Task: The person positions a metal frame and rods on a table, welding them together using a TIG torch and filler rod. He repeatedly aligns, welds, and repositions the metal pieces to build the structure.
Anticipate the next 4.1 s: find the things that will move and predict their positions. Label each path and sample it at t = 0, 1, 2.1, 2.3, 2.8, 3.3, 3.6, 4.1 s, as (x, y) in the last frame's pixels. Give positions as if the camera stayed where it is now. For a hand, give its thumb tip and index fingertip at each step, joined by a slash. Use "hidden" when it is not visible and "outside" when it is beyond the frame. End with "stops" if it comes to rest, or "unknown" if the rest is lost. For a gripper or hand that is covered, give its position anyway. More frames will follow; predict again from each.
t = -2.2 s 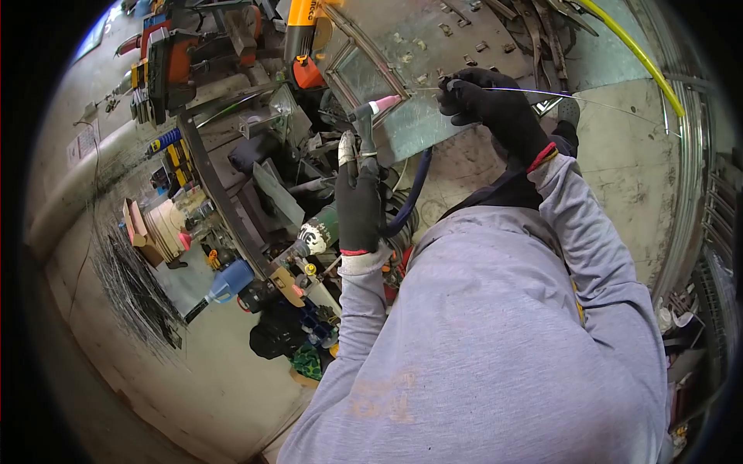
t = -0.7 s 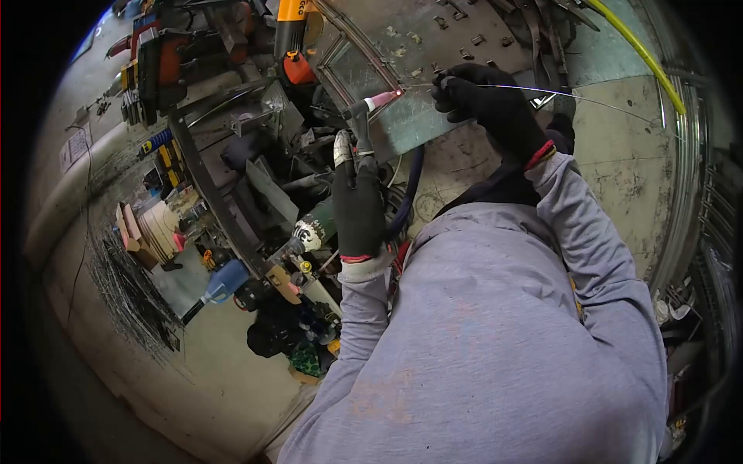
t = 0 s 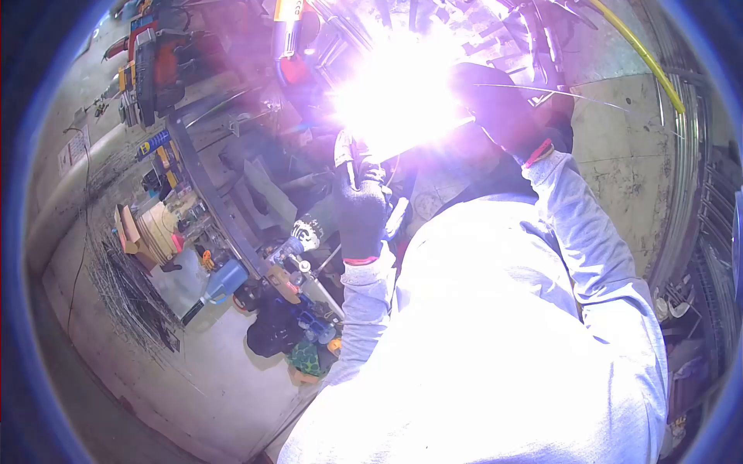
TIG torch with pink nozzle: (361, 137) (369, 136) (375, 140) (378, 125) (339, 205) (342, 195) (336, 192) (332, 191)
thin filler rod: (543, 90) (541, 89) (541, 89) (541, 87) outside hidden hidden hidden
left hand: (371, 169)/(345, 137) (387, 166)/(354, 144) (392, 166)/(356, 142) (392, 171)/(352, 146) (360, 212)/(362, 207) (362, 204)/(363, 200) (355, 201)/(358, 200) (348, 197)/(353, 196)
right hand: (459, 95)/(455, 77) (456, 102)/(448, 85) (475, 90)/(460, 80) (449, 88)/(438, 82) (482, 38)/(471, 38) (441, 48)/(457, 58) (445, 46)/(463, 54) (445, 59)/(469, 61)

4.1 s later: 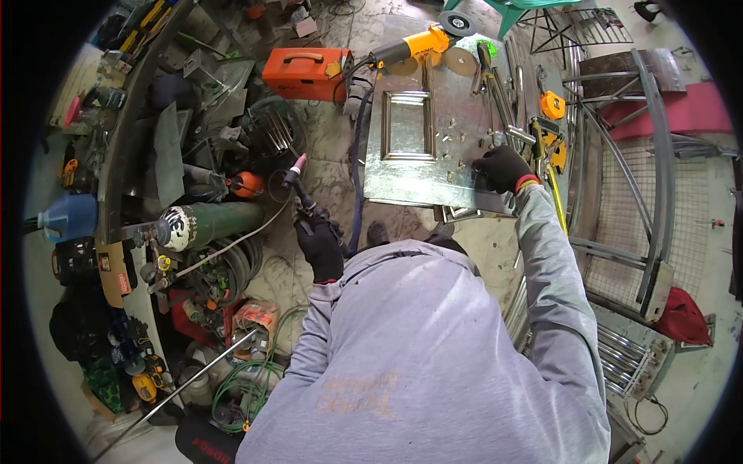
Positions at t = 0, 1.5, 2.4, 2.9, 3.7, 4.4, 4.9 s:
TIG torch with pink nozzle: (301, 193) (300, 205) (315, 158) (327, 161) stops
left hand: (314, 208)/(316, 210) (318, 226)/(313, 222) (300, 209)/(303, 194) (304, 200)/(308, 188) (301, 173)/(310, 152) (303, 176)/(314, 158) (306, 182)/(313, 153)
right hand: (474, 165)/(483, 175) (427, 104)/(437, 108) (422, 98)/(420, 117) (416, 113)/(409, 115) stops

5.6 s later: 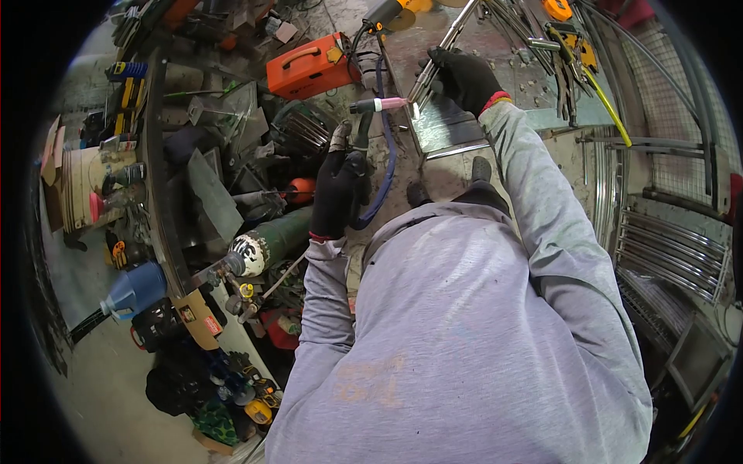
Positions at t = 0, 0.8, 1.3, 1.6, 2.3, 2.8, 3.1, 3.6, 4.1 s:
TIG torch with pink nozzle: (363, 123) (362, 126) (325, 151) (325, 156) (335, 154) (335, 148) (344, 154) (333, 152) (340, 152)
steel tube frame with long stem: (428, 72) (425, 72) (429, 71) (452, 91) (472, 103) (571, 98) (602, 110) (582, 104) (516, 84)
left hand: (357, 153)/(351, 128) (367, 166)/(358, 145) (344, 190)/(338, 176) (329, 186)/(336, 183) (346, 183)/(326, 164) (352, 180)/(333, 160) (354, 182)/(342, 162) (343, 184)/(329, 165) (353, 181)/(349, 168)
right hand: (432, 53)/(430, 59) (426, 59)/(424, 56) (429, 55)/(427, 61) (477, 78)/(476, 87) (498, 99)/(488, 88) (570, 89)/(543, 60) (574, 81)/(542, 31) (556, 72)/(530, 31) (559, 80)/(538, 64)

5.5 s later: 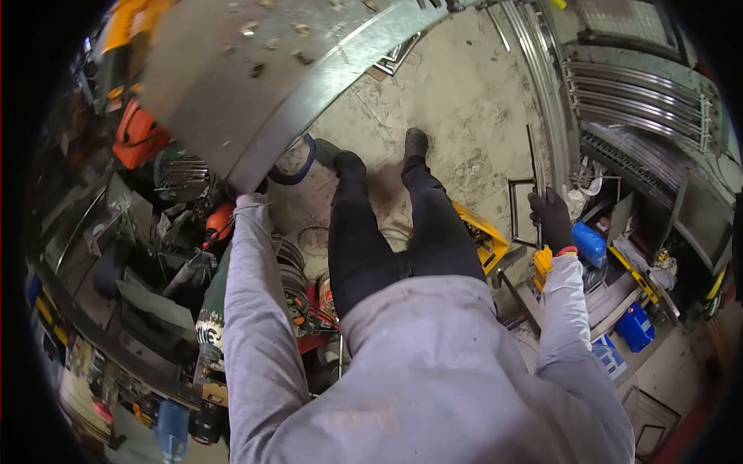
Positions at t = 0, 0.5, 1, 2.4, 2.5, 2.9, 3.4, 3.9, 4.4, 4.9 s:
steel tube frame with long stem: (526, 209) (470, 133) (420, 118) (324, 4) (321, 5) (349, 11) (349, 11) hidden hidden hidden
steel tube frame with long stem: hidden (384, 33) (384, 33) (384, 33) (384, 33) (384, 33) (394, 23) (486, 160) (469, 221) (245, 281)
left hand: (256, 168)/(253, 163) (291, 106)/(289, 107) (254, 162)/(245, 155) (334, 16)/(325, 7) (333, 18)/(325, 8) (397, 52)/(376, 39) (406, 45)/(392, 41) (492, 190)/(480, 184) (367, 243)/(350, 202) (211, 307)/(213, 276)
right hand: (531, 195)/(533, 198) (468, 145)/(472, 135) (419, 126)/(420, 123) (485, 220)/(485, 210) (488, 227)/(488, 219) (482, 214)/(478, 208) (487, 221)/(484, 215) (513, 166)/(494, 159) (531, 188)/(478, 174) (206, 231)/(193, 242)

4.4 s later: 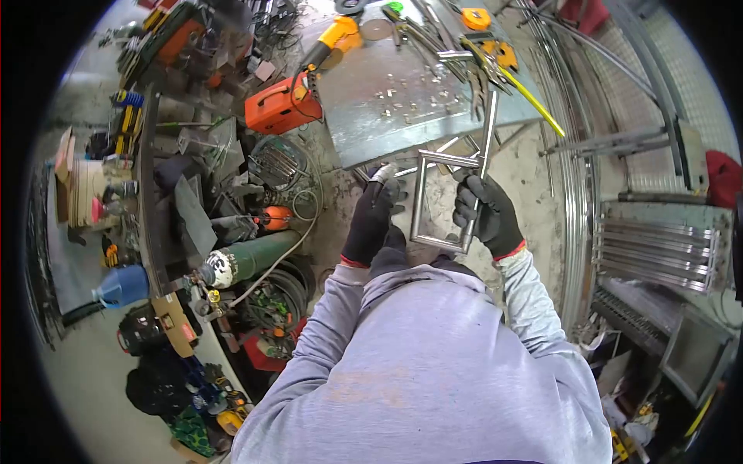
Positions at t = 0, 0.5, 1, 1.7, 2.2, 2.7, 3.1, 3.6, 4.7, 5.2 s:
steel tube frame with long stem: (447, 200) (334, 172) (346, 141) (346, 135) (345, 126) (357, 137) (352, 135) (348, 119) (357, 108) (311, 57)
left hand: (396, 189)/(397, 176) (305, 172)/(316, 165) (319, 149)/(323, 143) (324, 139)/(326, 128) (317, 131)/(324, 126) (324, 141)/(338, 139) (317, 139)/(333, 137) (315, 121)/(335, 122) (329, 142)/(327, 128) (335, 92)/(339, 100)
right hand: (478, 183)/(457, 177) (355, 128)/(336, 136) (369, 106)/(354, 115) (363, 94)/(351, 95) (348, 104)/(338, 93) (352, 117)/(338, 106) (410, 127)/(385, 109) (391, 124)/(377, 104) (389, 87)/(376, 72) (333, 43)/(334, 57)

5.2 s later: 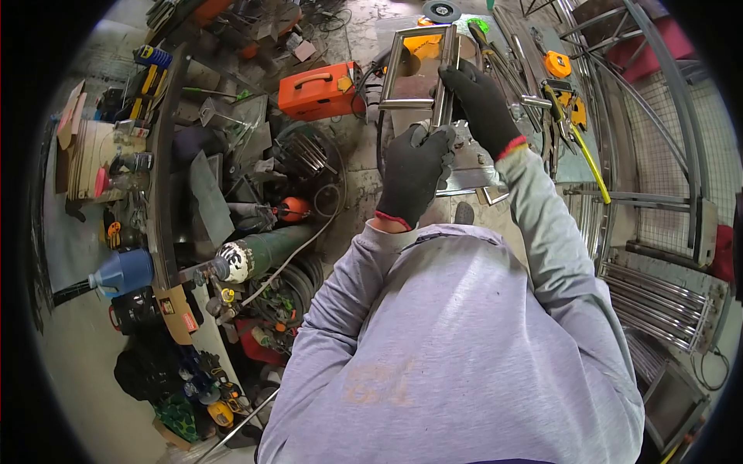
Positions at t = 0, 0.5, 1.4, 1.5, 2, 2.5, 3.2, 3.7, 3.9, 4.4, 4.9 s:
steel tube frame with long stem: (418, 72) (426, 103) (422, 123) (415, 129) (433, 115) (441, 121) (432, 99) (428, 115) (427, 119) (412, 144) (411, 144)
left hand: (448, 132)/(448, 140) (360, 140)/(387, 141) (372, 138)/(399, 138) (382, 137)/(405, 133) (420, 130)/(413, 129) (429, 133)/(415, 127) (427, 113)/(420, 103) (425, 117)/(417, 109) (396, 141)/(387, 127) (403, 164)/(393, 152) (404, 166)/(394, 156)
right hand: (450, 67)/(440, 80) (454, 86)/(444, 98) (456, 111)/(444, 119) (447, 116)/(430, 125) (438, 138)/(428, 141) (457, 147)/(455, 151) (456, 135)/(450, 130) (451, 88)/(428, 79) (446, 95)/(425, 95) (438, 129)/(421, 124) (437, 130)/(425, 129)

